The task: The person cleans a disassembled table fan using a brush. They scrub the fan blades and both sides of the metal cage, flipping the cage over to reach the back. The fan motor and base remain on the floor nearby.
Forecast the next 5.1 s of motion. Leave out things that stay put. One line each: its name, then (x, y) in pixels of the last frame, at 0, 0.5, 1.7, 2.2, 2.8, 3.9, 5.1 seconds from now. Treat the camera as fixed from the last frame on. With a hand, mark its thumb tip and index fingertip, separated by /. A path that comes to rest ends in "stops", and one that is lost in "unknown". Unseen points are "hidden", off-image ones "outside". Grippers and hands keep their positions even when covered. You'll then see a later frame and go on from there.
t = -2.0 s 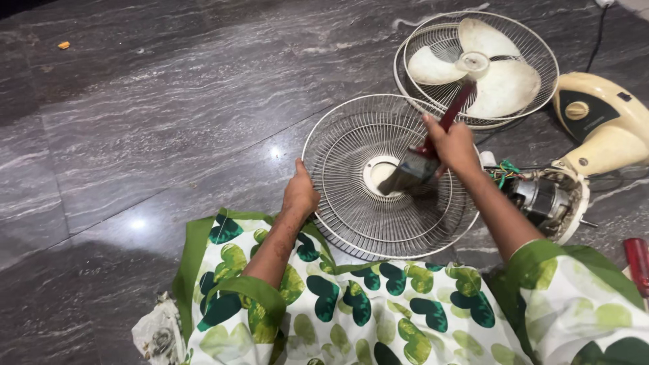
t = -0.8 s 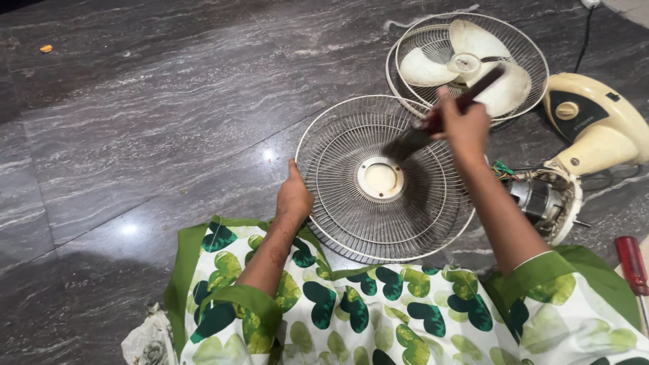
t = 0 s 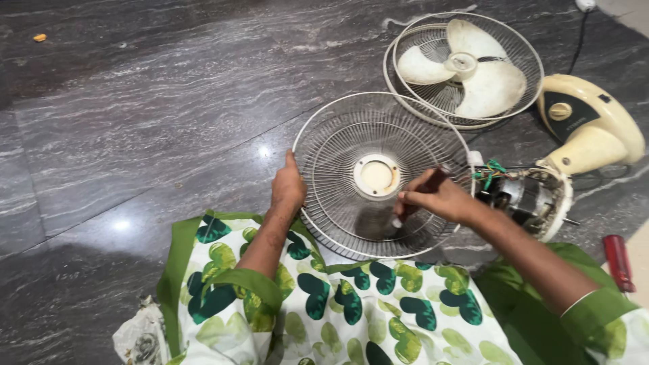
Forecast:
white wire fan grille with center disc: (379, 175) (379, 178) (380, 184) (375, 197) (380, 213) (373, 183) (375, 186)
red-handled paintbrush: (408, 204) (400, 187) (367, 124) (445, 203) (354, 181) (385, 227) (334, 148)
left hand: (298, 179)/(287, 144) (303, 181)/(287, 150) (302, 187)/(286, 147) (294, 179)/(284, 153) (306, 168)/(313, 154) (290, 160)/(293, 149) (292, 169)/(288, 158)
right hand: (397, 196)/(394, 208) (382, 195)/(401, 190) (334, 120)/(332, 91) (425, 212)/(431, 198) (333, 197)/(339, 186) (374, 245)/(366, 229) (314, 151)/(317, 139)

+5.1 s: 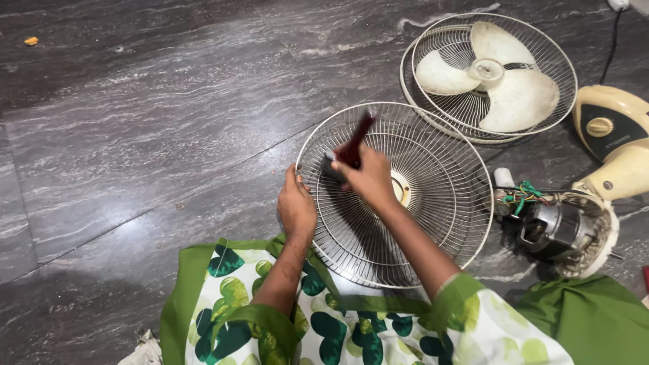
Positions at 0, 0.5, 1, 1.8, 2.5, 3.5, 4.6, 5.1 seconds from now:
red-handled paintbrush: (348, 154) (441, 201) (356, 155) (470, 202) (370, 143) (466, 144) (412, 209) (380, 133)
right hand: (326, 158)/(329, 144) (436, 217)/(438, 205) (332, 159)/(336, 145) (454, 217)/(455, 202) (351, 132)/(361, 117) (452, 140)/(466, 132) (399, 222)/(405, 205) (357, 132)/(366, 126)

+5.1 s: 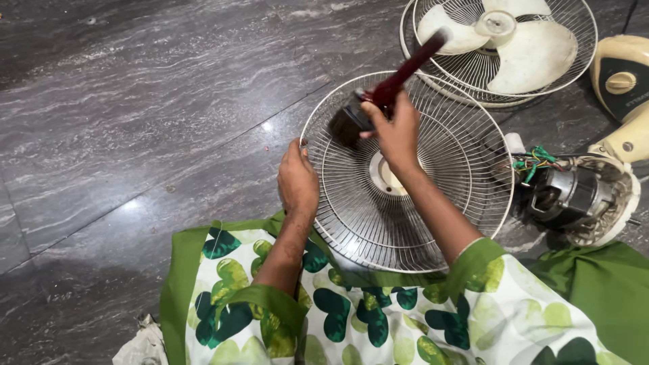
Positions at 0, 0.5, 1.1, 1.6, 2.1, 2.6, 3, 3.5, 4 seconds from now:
white wire fan grille with center disc: (402, 172) (396, 168) (400, 158) (420, 119) (407, 101) (397, 106) (400, 99) (389, 86) (369, 73)
red-handled paintbrush: (381, 95) (446, 165) outside outside outside outside (579, 141) (629, 43) (487, 164)
left hand: (303, 152)/(301, 141) (337, 153)/(315, 123) (398, 225)/(389, 212) outside outside outside outside outside outside
right hand: (354, 94)/(364, 87) (437, 181)/(450, 155) outside outside outside (600, 28)/outside (537, 127)/(539, 88) outside (456, 154)/(464, 139)

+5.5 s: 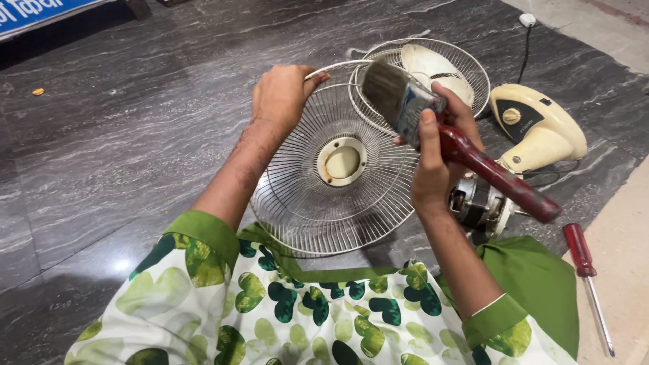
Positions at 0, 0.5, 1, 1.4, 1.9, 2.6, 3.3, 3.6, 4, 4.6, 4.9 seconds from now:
white wire fan grille with center disc: (341, 160) (361, 208) (369, 204) (366, 206) (356, 207) (350, 213) (363, 213) (361, 198) (361, 201) (364, 192) (356, 181)
red-handled paintbrush: (447, 140) (390, 199) (399, 145) (406, 183) (374, 179) (366, 176) (365, 164) (377, 93) (376, 149) (391, 143) (418, 97)
left hand: (331, 76)/(320, 73) (338, 124)/(324, 128) (357, 119)/(340, 126) (341, 122)/(328, 129) (320, 126)/(308, 137) (288, 155)/(288, 171) (283, 176)/(288, 187) (277, 171)/(282, 174) (278, 169)/(281, 177) (277, 170)/(283, 171) (268, 166)/(273, 165)
right hand: (425, 116)/(435, 90) (372, 188)/(375, 172) (375, 137)/(375, 123) (387, 179)/(389, 164) (359, 181)/(365, 169) (353, 180)/(361, 173) (351, 176)/(355, 165) (355, 102)/(361, 87) (366, 160)/(375, 156) (375, 151)/(383, 141) (393, 104)/(394, 99)

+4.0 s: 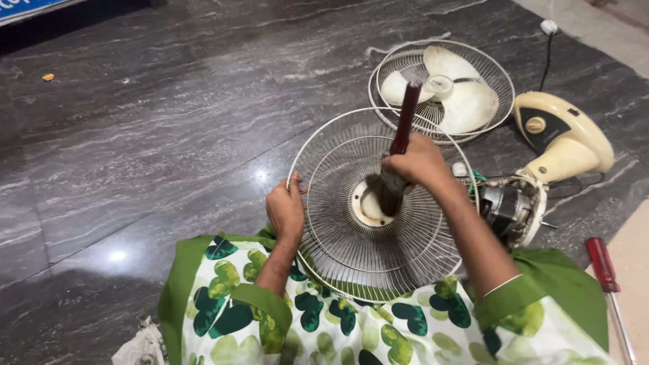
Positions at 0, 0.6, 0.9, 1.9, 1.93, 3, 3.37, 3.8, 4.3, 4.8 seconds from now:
white wire fan grille with center disc: (378, 204) (382, 195) (375, 184) (370, 186) (368, 187) (368, 183) (372, 184) (372, 151) (356, 141) (343, 144)
red-handled paintbrush: (398, 152) (414, 146) (448, 101) (419, 154) (415, 159) (472, 146) (467, 111) (452, 68) (412, 95) (392, 138)
left hand: (296, 168)/(297, 176) (295, 169)/(300, 170) (286, 165)/(291, 163) (285, 168)/(289, 167) (284, 169)/(288, 168) (279, 171)/(285, 168) (292, 165)/(282, 154) (335, 100)/(317, 31) (276, 139)/(278, 127) (269, 154)/(268, 142)
right hand: (387, 162)/(395, 159) (398, 154)/(406, 144) (422, 107)/(423, 101) (401, 153)/(401, 139) (400, 161)/(401, 147) (450, 133)/(460, 132) (452, 88)/(441, 106) (429, 38)/(425, 54) (396, 69)/(393, 69) (372, 129)/(389, 145)

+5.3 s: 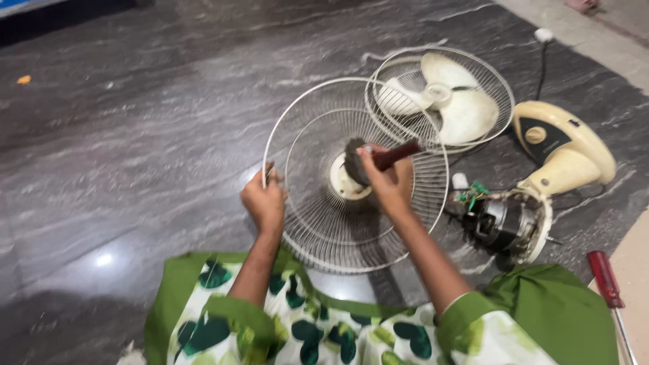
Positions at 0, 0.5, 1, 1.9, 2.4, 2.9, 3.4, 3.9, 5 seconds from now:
white wire fan grille with center disc: (355, 175) (363, 168) (359, 170) (362, 178) (366, 180) (367, 186) (373, 171) (359, 164) (362, 174)
red-handled paintbrush: (380, 159) (405, 101) (444, 97) (415, 94) (404, 109) (421, 163) (448, 92) (393, 86) (433, 100)
left hand: (273, 169)/(270, 157) (277, 170)/(276, 149) (274, 168)/(274, 151) (277, 175)/(275, 159) (279, 174)/(277, 156) (282, 176)/(280, 158) (277, 163)/(283, 166) (280, 161)/(284, 149) (283, 181)/(285, 166)
right hand: (358, 150)/(362, 148) (381, 80)/(381, 91) (416, 76)/(413, 80) (393, 80)/(391, 84) (378, 109)/(382, 118) (402, 148)/(408, 148) (421, 84)/(440, 74) (355, 115)/(368, 89) (408, 82)/(404, 90)

